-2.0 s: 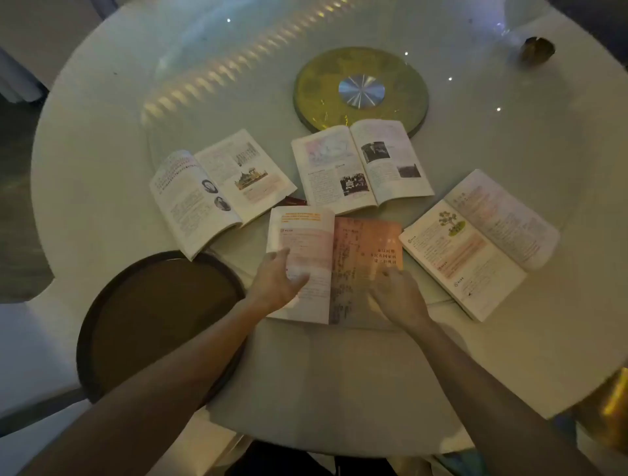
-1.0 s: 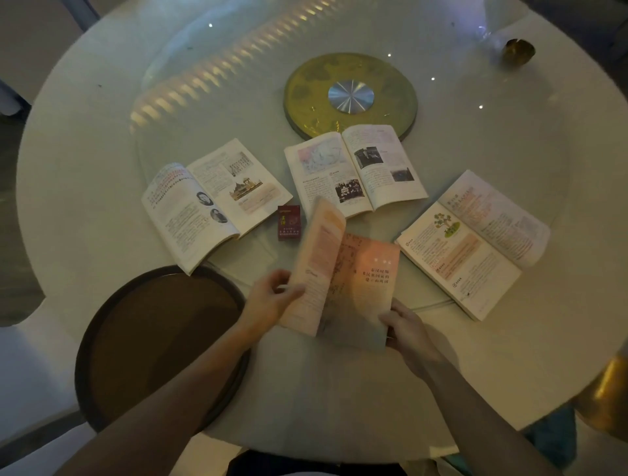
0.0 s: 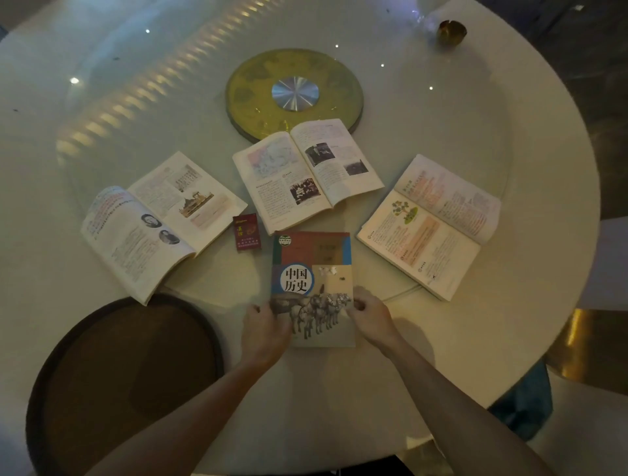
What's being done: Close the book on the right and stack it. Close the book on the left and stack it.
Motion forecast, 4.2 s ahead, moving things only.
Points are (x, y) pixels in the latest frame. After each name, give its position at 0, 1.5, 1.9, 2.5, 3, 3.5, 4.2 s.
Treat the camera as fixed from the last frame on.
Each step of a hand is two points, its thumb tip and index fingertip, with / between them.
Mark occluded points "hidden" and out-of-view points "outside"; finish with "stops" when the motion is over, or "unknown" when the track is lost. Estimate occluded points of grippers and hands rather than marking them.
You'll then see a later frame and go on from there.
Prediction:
Chinese history textbook with horse chariot cover: (313, 289) (300, 290) (300, 290) (300, 290) (300, 290) (300, 290) hidden
world history textbook with green illustrated cover: (430, 226) (439, 242) (454, 215) (430, 226) (423, 249) (350, 279) (316, 290)
left hand: (288, 317)/(280, 310) (383, 248)/(379, 253) (422, 201)/(420, 214) (427, 239)/(420, 246) (404, 240)/(399, 237) (321, 270)/(321, 266) (279, 303)/(277, 295)
right hand: (351, 306)/(347, 305) (483, 300)/(479, 293) (505, 226)/(494, 224) (475, 233)/(480, 220) (453, 264)/(447, 273) (377, 294)/(383, 307) (344, 297)/(340, 291)

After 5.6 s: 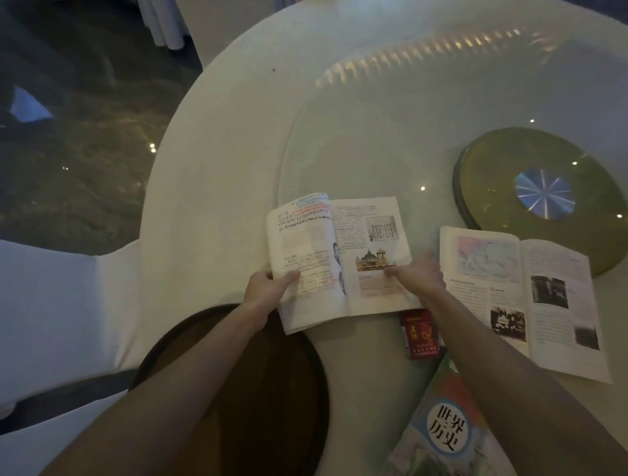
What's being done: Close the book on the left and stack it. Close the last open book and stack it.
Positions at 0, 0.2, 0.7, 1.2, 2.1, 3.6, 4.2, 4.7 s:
Chinese history textbook with golden relief cover: (341, 261) (340, 255) (352, 259) (346, 263) (475, 387) (449, 442) stops
world history textbook with plain tan cover: (525, 299) (525, 299) (525, 299) (525, 299) (525, 299) (525, 299) (529, 306) (546, 302)
left hand: (296, 273)/(287, 276) (297, 259)/(280, 252) (334, 266)/(313, 257) (318, 270)/(315, 260) (472, 411)/(463, 385) (471, 402)/(460, 401) (480, 302)/(462, 299) (478, 298)/(474, 295)
right hand: (381, 272)/(411, 260) (382, 272)/(395, 259) (386, 261)/(378, 264) (383, 288)/(376, 275) (553, 463)/(554, 454) (578, 460)/(571, 474) (605, 342)/(619, 348) (620, 331)/(615, 324)

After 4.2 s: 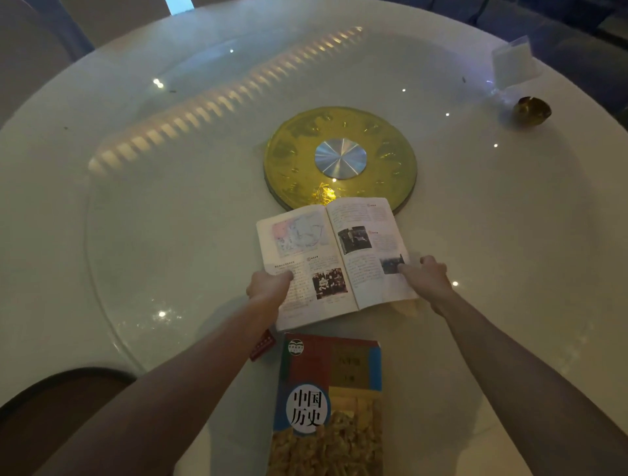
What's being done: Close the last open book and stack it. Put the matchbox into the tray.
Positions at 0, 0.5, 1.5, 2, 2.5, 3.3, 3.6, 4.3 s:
world history textbook with plain tan cover: (339, 260) (342, 252) (356, 268) (341, 403) (328, 427) (335, 373) (335, 372) (330, 376)
small red matchbox: (263, 344) (263, 344) (263, 344) (263, 344) (263, 344) (263, 344) (263, 344) (248, 336)
left hand: (289, 275)/(282, 278) (286, 272)/(284, 271) (308, 283)/(318, 290) (300, 401)/(302, 393) (285, 443)/(279, 442) (295, 385)/(293, 373) (295, 384)/(290, 361) (235, 359)/(237, 360)
right hand: (398, 266)/(421, 265) (398, 253)/(396, 248) (409, 283)/(385, 267) (385, 426)/(375, 399) (371, 463)/(375, 464) (379, 390)/(374, 385) (376, 399)/(380, 396) (252, 347)/(253, 339)

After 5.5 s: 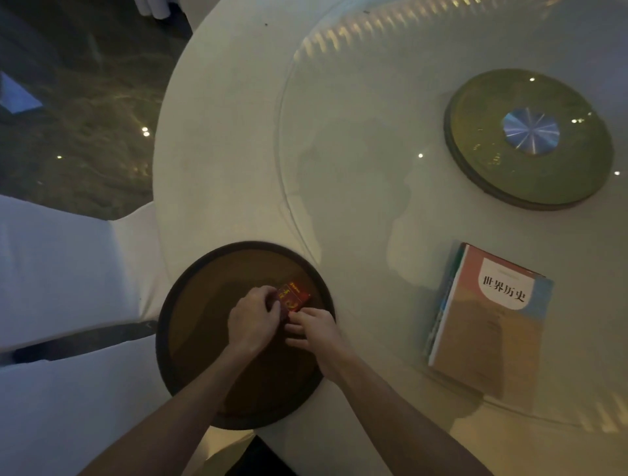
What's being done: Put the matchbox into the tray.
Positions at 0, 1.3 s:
small red matchbox: (291, 297) (316, 316)
left hand: (280, 299)/(275, 285) (463, 330)/(461, 318)
right hand: (296, 313)/(296, 308) (535, 365)/(541, 378)

